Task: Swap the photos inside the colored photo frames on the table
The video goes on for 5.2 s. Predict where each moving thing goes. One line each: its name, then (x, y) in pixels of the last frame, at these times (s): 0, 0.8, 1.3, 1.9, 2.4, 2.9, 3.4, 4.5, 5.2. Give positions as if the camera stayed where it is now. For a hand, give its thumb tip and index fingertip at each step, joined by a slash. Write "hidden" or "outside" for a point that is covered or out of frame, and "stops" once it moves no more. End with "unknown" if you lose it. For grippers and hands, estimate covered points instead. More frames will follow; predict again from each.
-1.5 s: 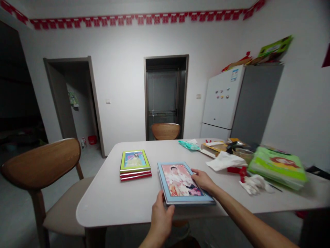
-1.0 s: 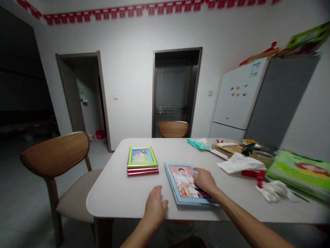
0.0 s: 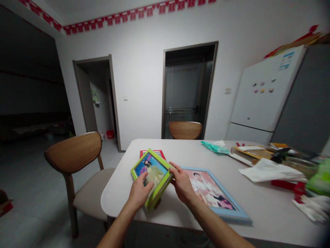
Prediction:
lime green photo frame: (151, 175) (166, 204) (163, 205) (163, 205) (161, 204) (163, 205) (164, 205) (168, 210) (168, 206)
brown backing board with stand: hidden (166, 202) (162, 204) (162, 204) (162, 204) (162, 204) (162, 204) (155, 198) (125, 201)
photo of woman in green dress: (150, 173) hidden hidden hidden hidden hidden hidden hidden (168, 205)
left hand: (150, 181)/(147, 172) (148, 207)/(140, 189) (146, 213)/(139, 191) (145, 213)/(139, 193) (145, 213)/(140, 193) (147, 213)/(142, 193) (147, 213)/(142, 193) (142, 193)/(137, 182) (115, 198)/(113, 188)
right hand: (170, 166)/(167, 161) (152, 244)/(142, 229) (175, 197)/(171, 195) (168, 195)/(165, 195) (149, 198)/(149, 202) (157, 183)/(156, 184) (172, 225)/(165, 217) (161, 197)/(157, 187) (186, 197)/(182, 188)

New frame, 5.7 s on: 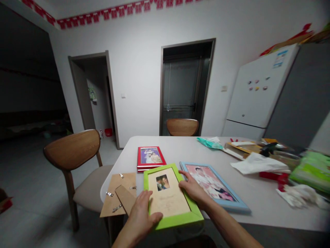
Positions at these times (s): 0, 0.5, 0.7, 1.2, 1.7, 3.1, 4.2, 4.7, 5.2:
lime green photo frame: (169, 194) (165, 193) (163, 194) stops
brown backing board with stand: (120, 194) (120, 194) (120, 194) (120, 194) (120, 194) (120, 194) (121, 192) (140, 190) (160, 193)
photo of woman in green dress: (168, 193) (158, 184) (138, 186) (142, 196) (142, 195) hidden (157, 188) (157, 188) hidden
left hand: (159, 214)/(153, 191) (166, 207)/(167, 186) (136, 199)/(130, 182) (131, 212)/(127, 197) (129, 220)/(141, 203) (150, 204)/(147, 190) (110, 212)/(113, 195) (132, 210)/(134, 192) (159, 219)/(157, 203)
right hand: (181, 184)/(178, 171) (175, 180)/(172, 166) (179, 186)/(174, 173) (178, 192)/(174, 186) (169, 195)/(165, 188) unknown

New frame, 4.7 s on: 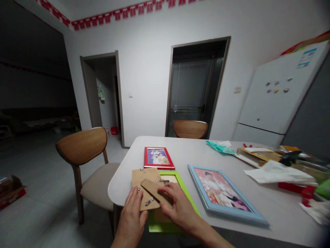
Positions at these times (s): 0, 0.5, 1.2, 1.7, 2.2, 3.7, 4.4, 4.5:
brown backing board with stand: (148, 189) (170, 195) (169, 197) stops
left hand: (140, 209)/(142, 192) (167, 221)/(165, 205) (164, 242)/(160, 208) (163, 234)/(158, 202) (163, 234)/(159, 205) (159, 234)/(160, 221) (164, 241)/(164, 215) (169, 240)/(169, 217)
right hand: (163, 203)/(157, 192) (185, 214)/(177, 203) (182, 198)/(178, 195) (181, 193)/(179, 198) (178, 202)/(172, 196) (159, 185)/(156, 185) (163, 172)/(162, 174) (168, 172)/(166, 173)

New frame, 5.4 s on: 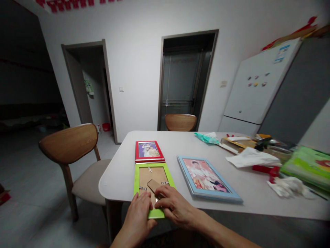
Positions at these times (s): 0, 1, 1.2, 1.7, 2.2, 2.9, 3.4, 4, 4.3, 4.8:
lime green photo frame: (154, 188) (199, 165) (207, 170) (206, 175) stops
photo of woman in green dress: hidden (199, 163) (207, 169) (206, 174) stops
red photo frame: (149, 151) (149, 151) (149, 151) (149, 151) (149, 151) (160, 164) (153, 177) (156, 188) stops
brown backing board with stand: hidden hidden hidden hidden hidden hidden (154, 174) (156, 186) stops
purple wedding photo: (149, 150) (149, 150) (149, 150) (149, 150) (149, 150) (160, 163) hidden hidden hidden hidden
left hand: (152, 222)/(155, 206) (187, 176)/(179, 163) (197, 189)/(192, 177) (173, 185)/(169, 174) (147, 175)/(145, 166) (153, 187)/(150, 173) (145, 176)/(141, 167) (138, 191)/(134, 178) (142, 197)/(136, 179) (142, 196)/(139, 179)
right hand: (164, 208)/(155, 209) (209, 166)/(208, 157) (220, 167)/(216, 159) (200, 165)/(196, 159) (156, 164)/(152, 158) (174, 166)/(175, 156) (149, 209)/(146, 185) (143, 216)/(137, 201) (168, 188)/(164, 185) (167, 178)/(166, 181)

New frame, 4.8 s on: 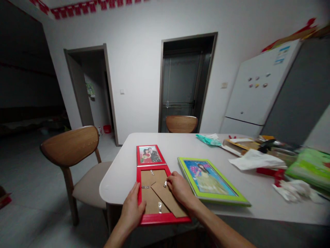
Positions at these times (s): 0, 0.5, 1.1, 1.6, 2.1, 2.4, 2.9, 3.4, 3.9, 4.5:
red photo frame: (159, 193) (158, 193) (157, 193) (157, 193) (159, 194) (159, 193) (162, 196) (161, 192) (165, 186) (162, 190)
brown backing board with stand: (158, 192) (158, 192) (158, 192) (158, 192) (158, 192) (158, 192) (145, 181) (126, 190) (118, 191) (118, 191)
purple wedding photo: hidden hidden hidden hidden hidden hidden hidden (160, 191) (162, 181) (134, 184)
left hand: (144, 200)/(140, 182) (143, 201)/(140, 183) (143, 200)/(141, 183) (143, 200)/(140, 183) (143, 200)/(139, 183) (143, 199)/(139, 183) (130, 181)/(131, 182) (112, 190)/(110, 186) (160, 200)/(155, 179) (126, 192)/(123, 178)
right hand: (169, 182)/(168, 185) (146, 185)/(146, 187) (153, 175)/(153, 174) (162, 202)/(155, 197) (161, 200)/(158, 192) (163, 198)/(158, 187) (159, 184)/(156, 176) (175, 187)/(171, 179) (174, 172)/(175, 160) (178, 181)/(172, 170)

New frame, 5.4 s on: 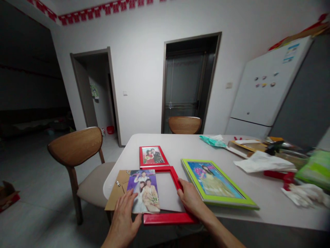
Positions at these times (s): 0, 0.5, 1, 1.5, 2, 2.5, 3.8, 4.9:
purple wedding photo: (143, 191) (142, 191) (136, 170) (148, 182) (142, 173) (174, 189) (166, 191) (166, 191)
left hand: (137, 212)/(138, 195) (137, 212)/(146, 197) (133, 185)/(136, 174) (143, 199)/(150, 189) (136, 185)/(137, 177) (150, 201)/(147, 184) (166, 225)/(160, 198) (131, 200)/(136, 191)
right hand: (181, 188)/(177, 179) (181, 190)/(176, 181) (168, 184)/(163, 176) (151, 181)/(146, 184) (152, 180)/(148, 180) (179, 177)/(173, 173) (172, 179)/(171, 171) (132, 204)/(130, 193)

